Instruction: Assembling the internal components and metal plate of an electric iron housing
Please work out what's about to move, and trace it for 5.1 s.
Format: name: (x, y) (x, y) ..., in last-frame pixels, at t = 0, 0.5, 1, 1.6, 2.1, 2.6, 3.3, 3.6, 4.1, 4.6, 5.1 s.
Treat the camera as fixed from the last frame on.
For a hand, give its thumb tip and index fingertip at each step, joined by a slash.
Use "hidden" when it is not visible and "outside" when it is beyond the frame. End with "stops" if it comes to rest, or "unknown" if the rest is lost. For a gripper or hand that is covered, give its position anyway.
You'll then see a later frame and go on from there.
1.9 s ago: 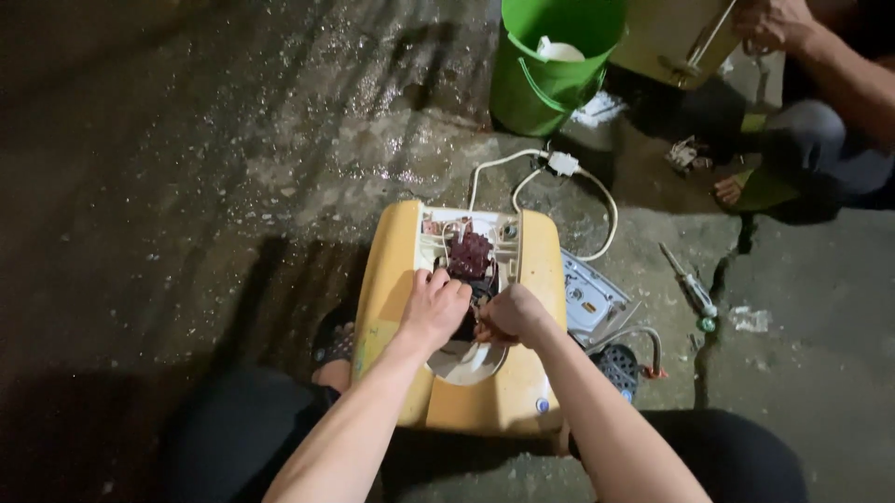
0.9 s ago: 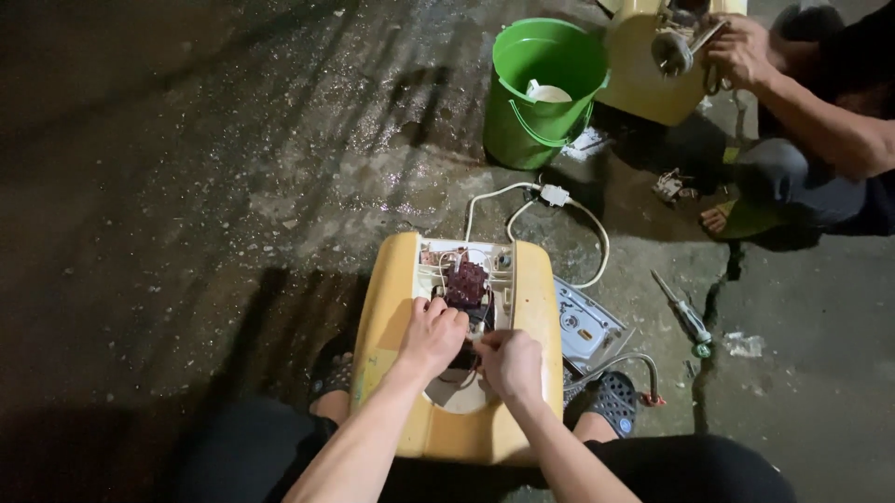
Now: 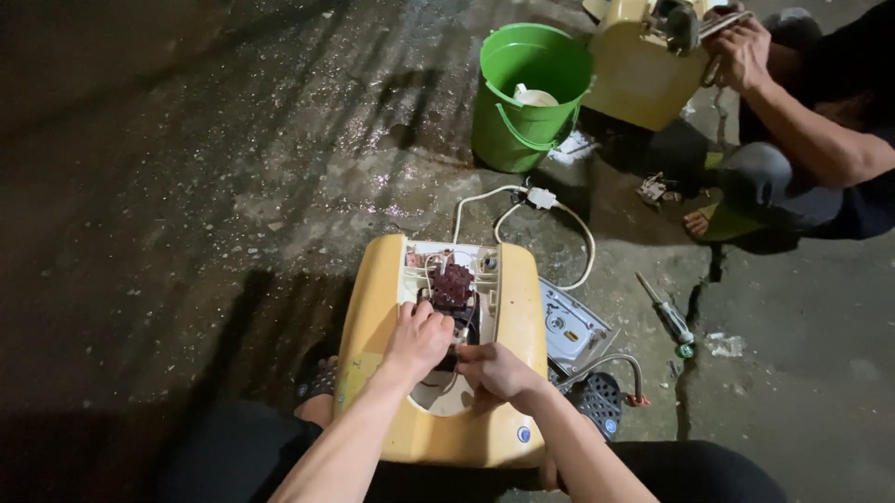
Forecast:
right hand: (462, 368)/(456, 360) (454, 370)/(465, 383) (455, 375)/(463, 364) (465, 354)/(473, 369) (473, 344)/(483, 341) (467, 345)/(476, 353) (476, 340)/(475, 351) (476, 343)/(474, 347) (472, 342)/(474, 344) (460, 351)/(467, 361) (472, 359)/(471, 359)

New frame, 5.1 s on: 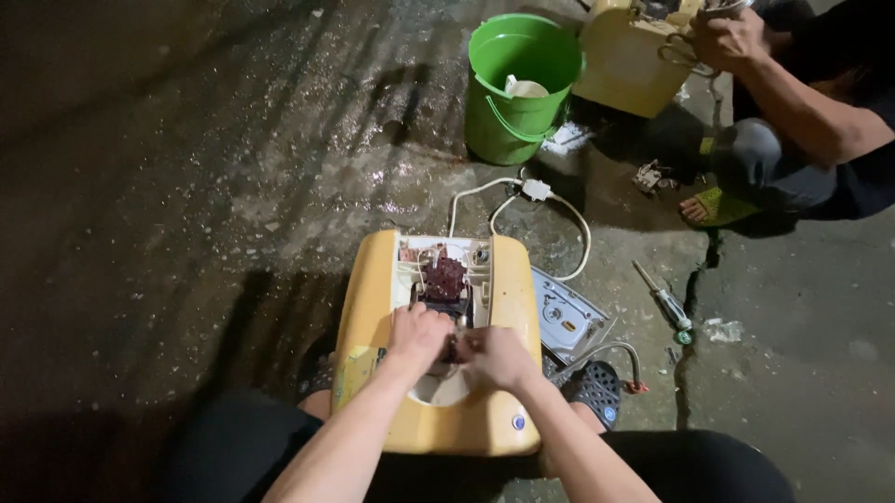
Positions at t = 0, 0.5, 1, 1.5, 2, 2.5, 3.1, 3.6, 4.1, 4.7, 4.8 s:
left hand: (443, 323)/(441, 329) (457, 317)/(437, 326) (418, 331)/(345, 314) (411, 334)/(347, 305) (447, 324)/(447, 305) (441, 319)/(441, 325) (444, 315)/(443, 319) (445, 318)/(444, 321) stops
right hand: (472, 351)/(472, 351) (483, 333)/(528, 299) (478, 338)/(537, 301) (481, 349)/(535, 308) (478, 342)/(535, 303) (480, 338)/(537, 304) (452, 355)/(466, 330) (448, 361)/(460, 330) (469, 348)/(463, 331) (475, 341)/(474, 323) (480, 335)/(485, 311)

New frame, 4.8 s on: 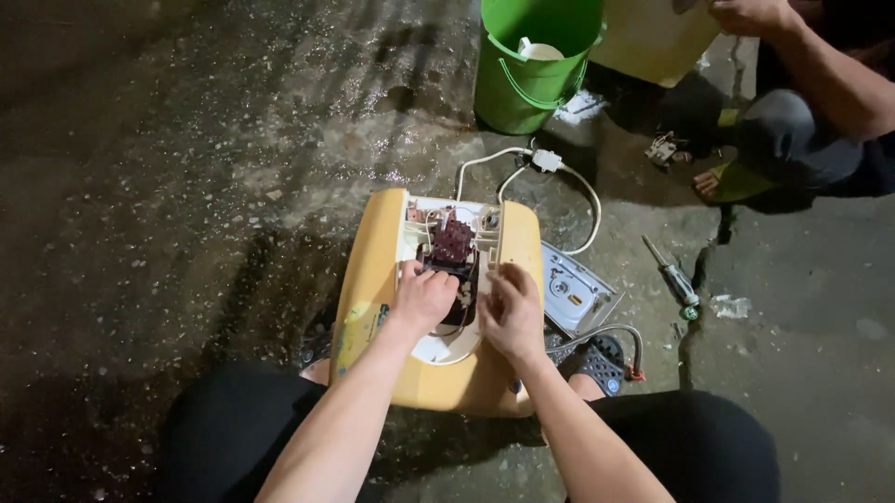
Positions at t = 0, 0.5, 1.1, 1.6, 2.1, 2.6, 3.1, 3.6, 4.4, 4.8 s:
yellow appliance housing: (439, 303) (439, 301) (439, 299) (435, 301) (444, 302) (458, 285) (452, 272) (450, 258) (452, 250) (444, 253)
gray-blue cover plate: (572, 292) (572, 292) (572, 292) (572, 292) (572, 292) (572, 292) (562, 290) (561, 280) (558, 272) (596, 228)
left hand: (449, 281)/(446, 290) (454, 281)/(443, 278) (417, 270)/(372, 238) (418, 274)/(381, 241) (384, 197)/(341, 174) (405, 243)/(370, 228) (397, 240)/(367, 223) (394, 239)/(362, 222) (391, 234)/(358, 216) (394, 224)/(359, 209)
right hand: (483, 298)/(488, 273) (513, 278)/(537, 263) (501, 280)/(534, 262) (487, 285)/(532, 265) (528, 277)/(536, 271) (596, 305)/(595, 312) (578, 319)/(585, 332) (586, 325)/(595, 328) (572, 314)/(596, 315) (632, 278)/(652, 280)

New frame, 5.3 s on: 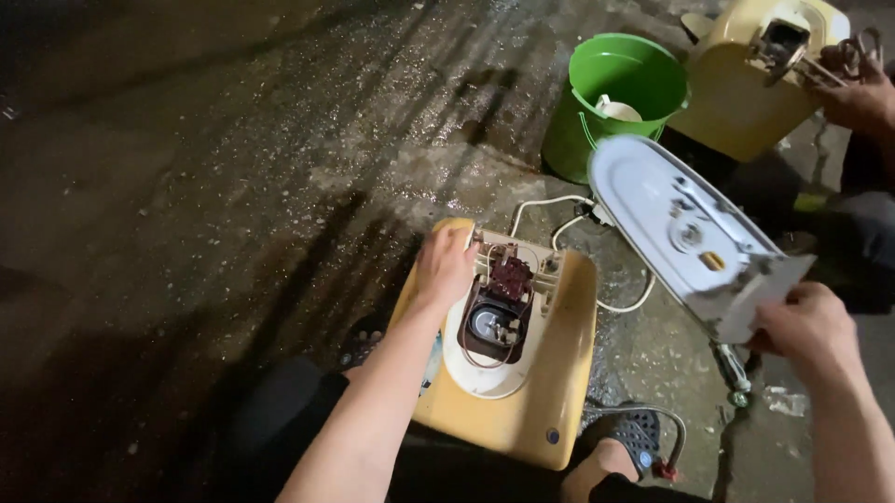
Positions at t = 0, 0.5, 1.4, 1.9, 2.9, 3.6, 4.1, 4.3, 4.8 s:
gray-blue cover plate: (688, 235) (566, 286) (571, 247) (512, 280) stops
small metal bracket: (474, 247) (454, 230) (409, 191) (409, 289) (455, 307) hidden hidden hidden hidden
left hand: (473, 250)/(465, 224) (458, 259)/(463, 234) (414, 207)/(398, 193) (424, 293)/(419, 273) (470, 318)/(456, 307) (482, 335)/(482, 342) (493, 336)/(487, 338) stops
right hand: (763, 311)/(777, 301) (663, 339)/(676, 312) (658, 307)/(669, 283) (602, 304)/(608, 287) (504, 366)/(509, 370) (513, 391)/(512, 370) (509, 406)/(506, 358) (506, 416)/(508, 362) (519, 410)/(506, 368)

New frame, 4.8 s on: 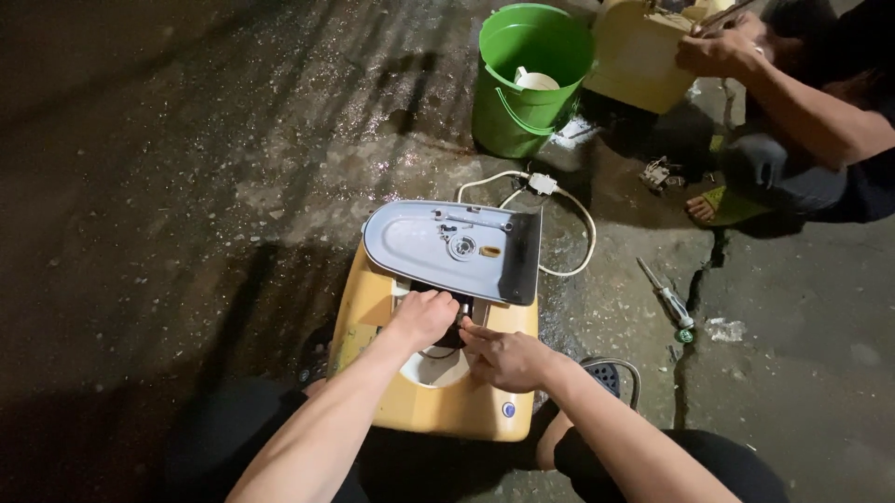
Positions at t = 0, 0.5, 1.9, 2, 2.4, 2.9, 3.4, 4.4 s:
gray-blue cover plate: (456, 249) (456, 249) (456, 249) (456, 249) (456, 249) (457, 248) (462, 239) (493, 196)
left hand: (449, 305)/(444, 311) (442, 306)/(438, 309) (432, 320)/(437, 284) (429, 316)/(433, 280) (425, 318)/(425, 280) (439, 328)/(437, 302) (441, 315)/(431, 305) (439, 315)/(428, 292)
right hand: (479, 366)/(463, 332) (487, 354)/(488, 334) (463, 321)/(462, 324) (462, 316)/(460, 320) (462, 316)/(460, 315) (518, 265)/(541, 249) (528, 267)/(526, 262) (567, 238)/(565, 228)

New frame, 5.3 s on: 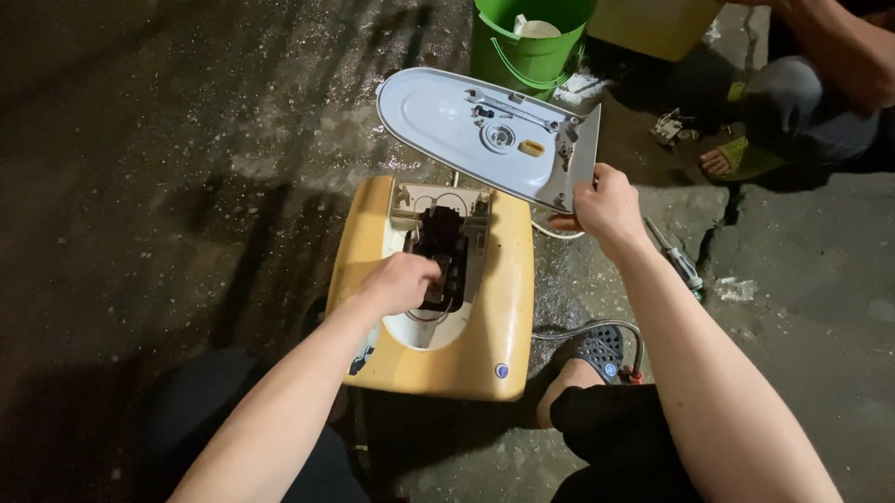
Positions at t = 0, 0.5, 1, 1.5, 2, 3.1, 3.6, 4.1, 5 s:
gray-blue cover plate: (492, 138) (493, 142) (480, 153) (457, 192) (458, 198) stops
small metal bracket: (435, 282) (437, 281) (434, 294) (438, 267) (437, 270) (445, 270) stops
left hand: (421, 276)/(435, 282) (434, 280)/(417, 270) (442, 275)/(435, 269) (433, 272)/(425, 268) (429, 275)/(423, 269) (423, 281)/(437, 272) (427, 267)/(432, 274) (437, 264)/(431, 271) (436, 270)/(434, 276)
right hand: (574, 189)/(568, 181) (583, 192)/(577, 185) (571, 196)/(566, 189) (528, 226)/(531, 219) (527, 239)/(548, 214) (454, 314)/(443, 292) (451, 322)/(445, 300) (451, 329)/(452, 302) (459, 304)/(471, 297)

